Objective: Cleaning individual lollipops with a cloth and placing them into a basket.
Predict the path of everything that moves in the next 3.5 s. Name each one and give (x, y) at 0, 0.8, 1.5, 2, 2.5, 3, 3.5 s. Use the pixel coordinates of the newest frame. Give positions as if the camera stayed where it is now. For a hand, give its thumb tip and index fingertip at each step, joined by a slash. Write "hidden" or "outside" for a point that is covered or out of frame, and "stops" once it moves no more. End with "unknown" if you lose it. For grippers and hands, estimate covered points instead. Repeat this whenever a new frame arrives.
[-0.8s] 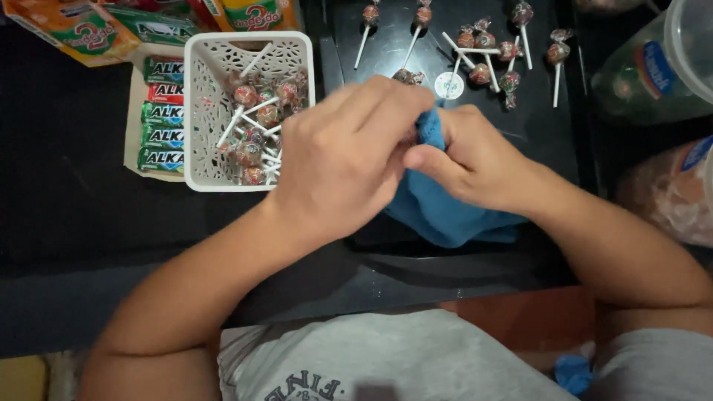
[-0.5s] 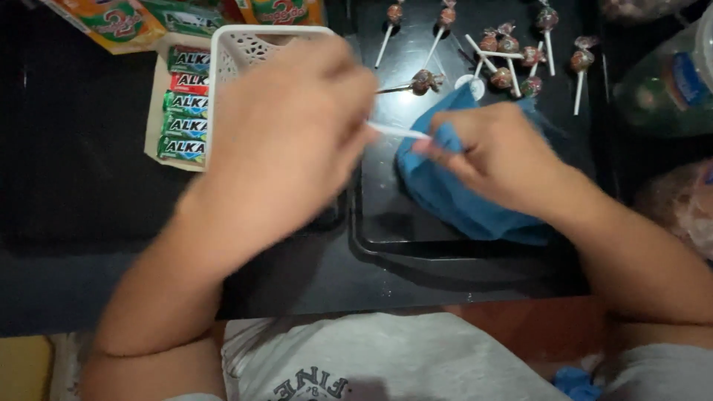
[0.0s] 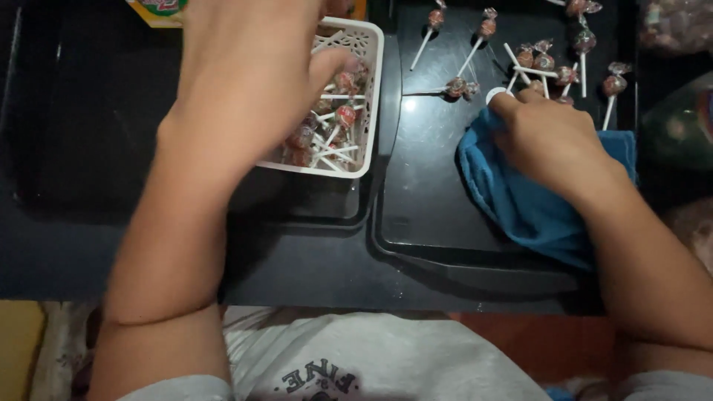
blue cloth: (524, 198) (513, 213) (465, 240) (490, 223) (540, 177) (535, 178) (535, 187)
wrapped lollipop with white stick: (452, 89) (466, 138) (519, 160) (440, 153) (401, 126) (359, 97) (315, 67)
wrapped orange lollipop with white stick: (531, 81) (531, 81) (531, 81) (531, 81) (518, 70) (525, 76) (502, 89)
left hand: (344, 59)/(336, 7) (428, 112)/(427, 135) (492, 155)/(466, 154) (433, 162)/(397, 151) (275, 83)/(320, 54) (410, 117)/(406, 101) (437, 141)/(427, 125)
right hand: (499, 137)/(498, 113) (480, 163)/(474, 155) (473, 190)/(469, 90) (447, 172)/(485, 175) (537, 112)/(519, 88) (537, 121)/(516, 99) (531, 129)/(498, 102)

